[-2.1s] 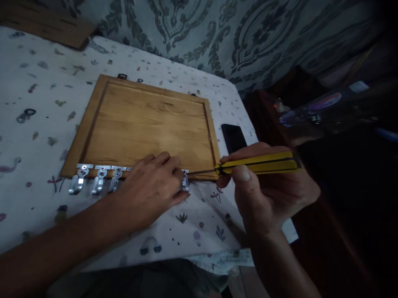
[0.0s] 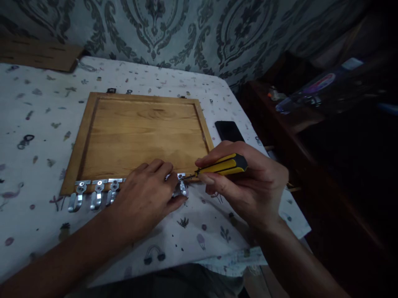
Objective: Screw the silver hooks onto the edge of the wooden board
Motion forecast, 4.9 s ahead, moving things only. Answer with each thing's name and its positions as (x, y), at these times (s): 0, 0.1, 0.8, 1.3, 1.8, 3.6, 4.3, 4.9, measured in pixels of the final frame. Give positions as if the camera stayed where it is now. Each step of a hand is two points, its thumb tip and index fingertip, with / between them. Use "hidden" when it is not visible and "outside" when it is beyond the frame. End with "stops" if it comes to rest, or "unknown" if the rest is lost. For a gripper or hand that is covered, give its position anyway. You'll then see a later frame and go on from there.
yellow and black screwdriver: (218, 167) (218, 168) (227, 166) (220, 161) (218, 159) (223, 167) (216, 166) (219, 171)
right hand: (193, 173)/(201, 167) (196, 170)/(202, 166) (204, 162)/(210, 163) (202, 157)/(209, 162) (203, 161)/(204, 155) (205, 170)/(208, 163) (204, 173)/(197, 168) (193, 174)/(211, 174)

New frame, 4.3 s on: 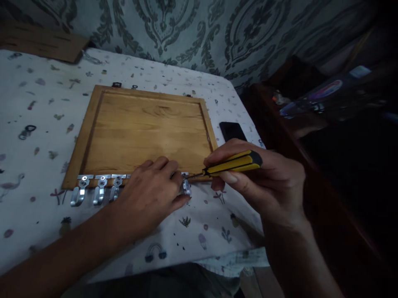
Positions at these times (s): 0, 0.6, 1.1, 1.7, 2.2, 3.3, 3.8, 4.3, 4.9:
yellow and black screwdriver: (228, 166) (229, 171) (231, 171) (236, 164) (231, 166) (231, 167) (238, 173) (235, 172) (227, 169)
right hand: (214, 172)/(208, 167) (202, 173)/(220, 174) (212, 169)/(220, 168) (213, 162)/(226, 164) (208, 167)/(216, 163) (200, 167)/(226, 176) (221, 171)/(225, 176) (210, 172)/(220, 173) (227, 178)/(219, 146)

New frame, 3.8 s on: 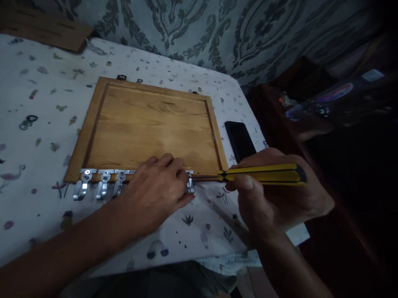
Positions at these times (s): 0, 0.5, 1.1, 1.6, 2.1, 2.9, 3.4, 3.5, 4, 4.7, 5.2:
yellow and black screwdriver: (251, 174) (247, 173) (243, 169) (242, 174) (242, 174) (259, 168) (242, 165) (242, 166) (242, 170) (242, 167) (253, 175)
right hand: (233, 171)/(236, 177) (220, 171)/(230, 173) (243, 179)/(234, 144) (228, 178)/(225, 168) (237, 182)/(227, 166) (256, 173)/(247, 161) (232, 170)/(226, 157) unknown

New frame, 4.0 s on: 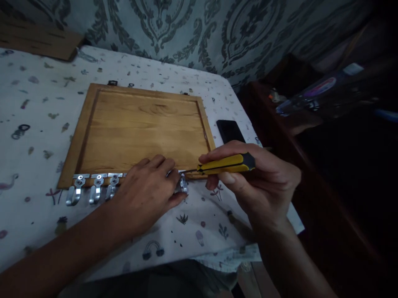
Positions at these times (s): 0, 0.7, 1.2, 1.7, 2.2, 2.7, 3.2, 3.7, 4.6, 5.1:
yellow and black screwdriver: (223, 166) (224, 164) (234, 170) (229, 170) (220, 173) (223, 165) (226, 167) (231, 164) (231, 167) (255, 146)
right hand: (213, 170)/(209, 156) (203, 163)/(219, 166) (225, 171)/(231, 167) (219, 169)/(223, 166) (199, 174)/(212, 169) (203, 161)/(204, 162) (201, 168)/(207, 166) (210, 165)/(213, 159) (242, 136)/(216, 160) unknown

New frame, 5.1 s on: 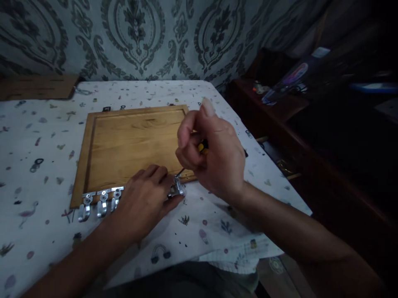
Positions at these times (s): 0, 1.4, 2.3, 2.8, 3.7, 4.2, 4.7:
yellow and black screwdriver: (201, 149) (197, 149) (197, 168) (189, 165) (169, 177) (178, 168) (188, 169)
right hand: (193, 94)/(186, 151) (200, 110)/(191, 117) (199, 123)/(194, 130) (194, 132)/(188, 164) (190, 118)/(206, 176) (195, 160)/(183, 167) (193, 172)/(186, 162)

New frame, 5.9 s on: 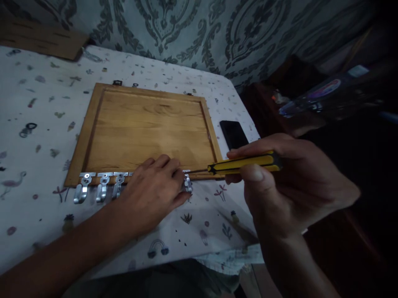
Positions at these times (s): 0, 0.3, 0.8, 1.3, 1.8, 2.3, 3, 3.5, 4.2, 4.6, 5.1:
yellow and black screwdriver: (236, 166) (230, 165) (228, 165) (226, 166) (229, 155) (233, 154) (273, 164) (252, 163) (227, 177) (228, 169) (228, 171)
right hand: (236, 162)/(238, 152) (227, 161)/(229, 153) (215, 170)/(224, 149) (239, 165)/(218, 163) (234, 130)/(209, 154) (220, 108)/(187, 111) (287, 108)/(272, 114) (265, 119)/(253, 121) (232, 136)/(228, 122) (236, 121)/(221, 117) (270, 118)/(246, 134)

